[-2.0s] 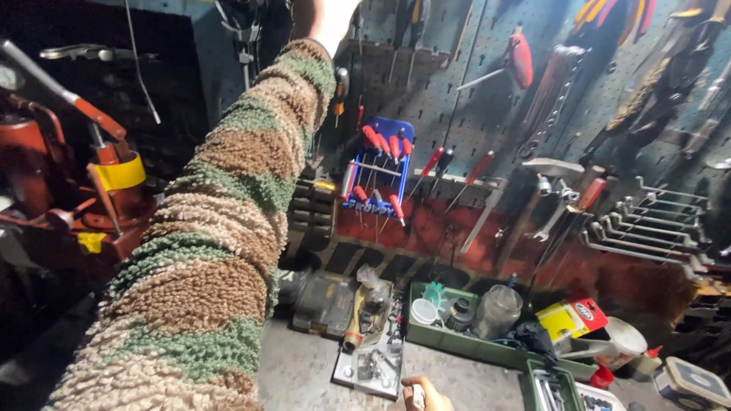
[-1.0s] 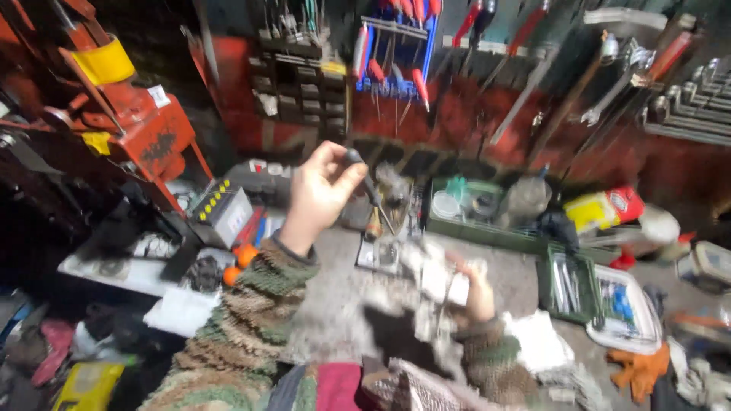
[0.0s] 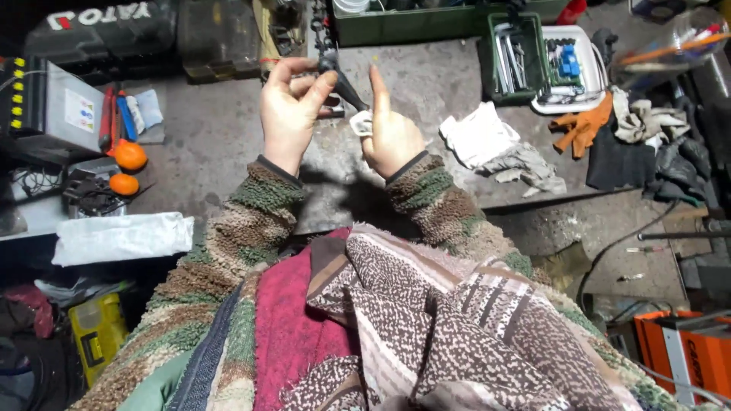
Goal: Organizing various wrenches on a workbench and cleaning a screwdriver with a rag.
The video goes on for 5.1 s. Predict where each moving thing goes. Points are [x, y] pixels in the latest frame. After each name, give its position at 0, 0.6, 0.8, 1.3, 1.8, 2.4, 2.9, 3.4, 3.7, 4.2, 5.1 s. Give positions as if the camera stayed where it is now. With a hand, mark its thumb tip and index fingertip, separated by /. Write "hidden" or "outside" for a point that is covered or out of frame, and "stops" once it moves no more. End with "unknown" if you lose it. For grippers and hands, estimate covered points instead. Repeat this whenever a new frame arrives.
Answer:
black-handled screwdriver: [353, 99] [398, 108] [402, 109] [396, 113] [352, 83] [387, 120] [402, 136] [398, 136] [406, 133] stops
dirty off-white rag: [362, 128] [401, 150] [402, 141] [389, 176] [394, 151] [392, 122] [424, 119] [407, 128] [429, 116] [422, 129] [424, 121]
left hand: [334, 76]/[318, 68] [387, 88]/[386, 70] [401, 93]/[388, 89] [396, 112]/[397, 88] [358, 94]/[361, 84] [375, 141]/[391, 137] [386, 144]/[389, 149] [386, 145]/[395, 145] [394, 141]/[391, 142] [399, 140]/[397, 144] [403, 145]/[402, 142]
right hand: [374, 135]/[377, 69] [402, 137]/[410, 91] [415, 152]/[427, 85] [393, 138]/[390, 116] [404, 138]/[391, 133] [374, 121]/[377, 110] [442, 85]/[434, 95] [412, 101]/[409, 119] [448, 86]/[437, 93] [423, 104]/[420, 121] [436, 92]/[424, 110]

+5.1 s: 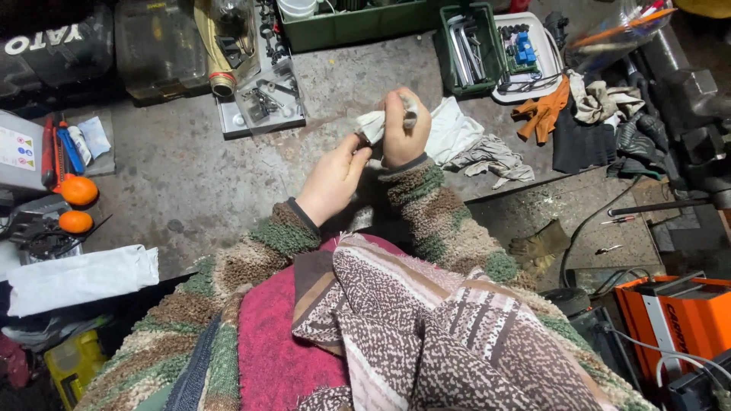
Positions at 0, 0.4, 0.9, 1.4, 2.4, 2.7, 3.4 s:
black-handled screwdriver: [367, 138] [363, 123] [383, 141] [379, 90] [290, 102] [286, 96] outside
dirty off-white rag: [383, 122] [392, 120] [384, 112] [357, 121] [331, 146] [333, 150] [318, 139]
left hand: [365, 148]/[365, 145] [358, 139]/[350, 132] [368, 160]/[361, 164] [346, 154]/[341, 160] [293, 106]/[285, 76] [287, 90]/[276, 67] outside
right hand: [391, 92]/[382, 110] [416, 89]/[379, 75] [419, 61]/[410, 62] [362, 83]/[352, 100] [295, 132]/[307, 147] [298, 139]/[311, 151] [287, 124]/[309, 143]

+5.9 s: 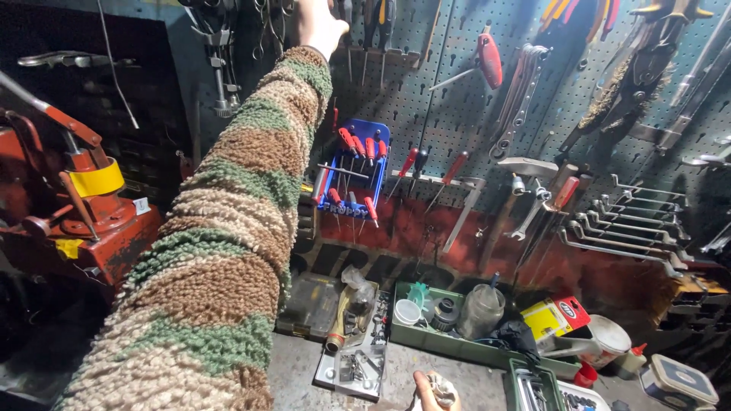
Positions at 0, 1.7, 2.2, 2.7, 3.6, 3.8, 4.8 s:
gray and orange screwdriver: hidden [320, 95] hidden hidden [354, 379] [367, 389] [385, 395]
dirty off-white rag: [440, 393] [396, 406] [395, 409] outside [369, 408] outside outside
right hand: [419, 367]/[429, 385] [383, 379]/[385, 395] [388, 384]/[391, 397] [362, 380]/[353, 388] [345, 400]/[348, 374] outside/[366, 387] outside/[380, 405]

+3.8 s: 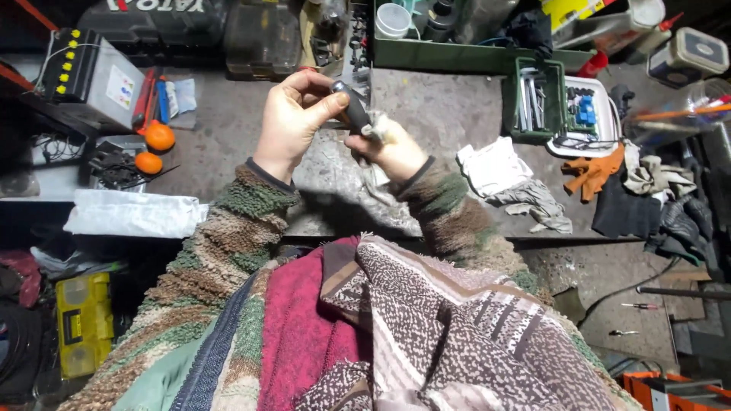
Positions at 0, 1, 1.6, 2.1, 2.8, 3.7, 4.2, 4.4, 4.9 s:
gray and orange screwdriver: [356, 114] [377, 120] [381, 123] [379, 120] [389, 121] [385, 122] [390, 130] [395, 123] [396, 130]
dirty off-white rag: [375, 146] [387, 163] [390, 167] [380, 154] [391, 153] [396, 170] [410, 170] [396, 155] [416, 168]
left hand: [347, 98]/[335, 89] [375, 102]/[364, 96] [380, 108]/[371, 99] [376, 106]/[363, 102] [399, 114]/[387, 102] [384, 112]/[376, 99] [400, 120]/[395, 105] [398, 119]/[386, 107] [392, 117]/[394, 109]
right hand: [352, 141]/[355, 117] [366, 144]/[373, 134] [368, 151]/[371, 140] [393, 165]/[395, 115] [391, 157]/[391, 122] [370, 140]/[376, 137] [383, 146]/[381, 151] [389, 146]/[399, 135] [396, 145]/[384, 151]

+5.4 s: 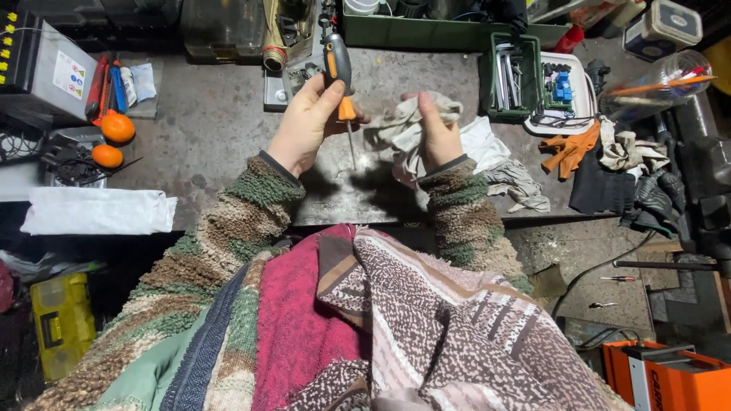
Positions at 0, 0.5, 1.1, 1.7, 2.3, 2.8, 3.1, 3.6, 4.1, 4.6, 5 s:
gray and orange screwdriver: [343, 91] [370, 131] [383, 126] [389, 129] [400, 141] [394, 128] [412, 146] [428, 147] [370, 130] [356, 149] [335, 153]
dirty off-white rag: [405, 128] [395, 105] [393, 120] [401, 115] [415, 113] [399, 117] [428, 123] [436, 124] [373, 165] [366, 125] [332, 130]
left hand: [343, 86]/[351, 81] [376, 154]/[372, 146] [373, 152]/[378, 130] [373, 154]/[379, 127] [390, 154]/[383, 149] [382, 156]/[381, 133] [407, 176]/[403, 165] [404, 176]/[395, 189] [348, 163]/[348, 177] [336, 180]/[327, 181] [322, 171]/[312, 176]
right hand: [418, 96]/[402, 98] [384, 85]/[379, 105] [389, 86]/[391, 99] [404, 77]/[397, 105] [436, 71]/[425, 98] [406, 91]/[406, 89] [467, 88]/[435, 109] [487, 85]/[454, 106] [367, 131]/[376, 123] [392, 77]/[380, 111] [312, 115]/[332, 115]

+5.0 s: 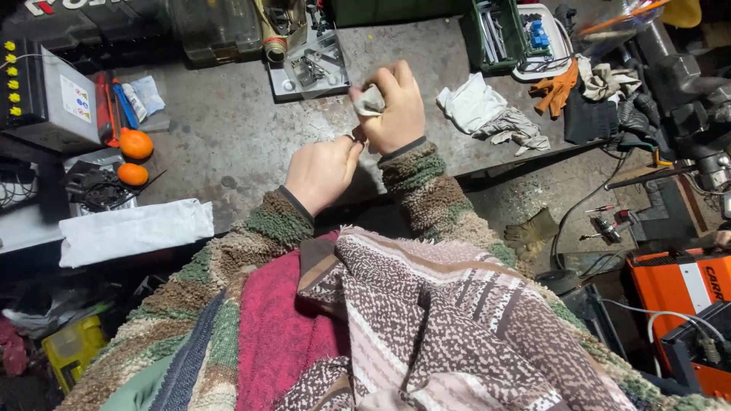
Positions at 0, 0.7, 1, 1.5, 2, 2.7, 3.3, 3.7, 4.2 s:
gray and orange screwdriver: [365, 128] [384, 139] [404, 150] [416, 140] [414, 122] [424, 113] [415, 105] [430, 108] [430, 105]
dirty off-white rag: [369, 103] [393, 109] [423, 123] [439, 114] [431, 92] [443, 82] [433, 74] [442, 85] [450, 83]
left hand: [358, 147]/[346, 155] [374, 159]/[360, 163] [384, 169]/[372, 172] [400, 160]/[385, 163] [404, 138]/[389, 142] [415, 129]/[400, 133] [411, 119]/[397, 128] stops
right hand: [349, 91]/[365, 89] [381, 99]/[385, 102] [454, 77]/[427, 99] [442, 93]/[437, 90] [416, 86]/[431, 73] [432, 74]/[455, 45] [423, 66]/[442, 34] [473, 41]/[451, 41] [461, 45]/[459, 40]

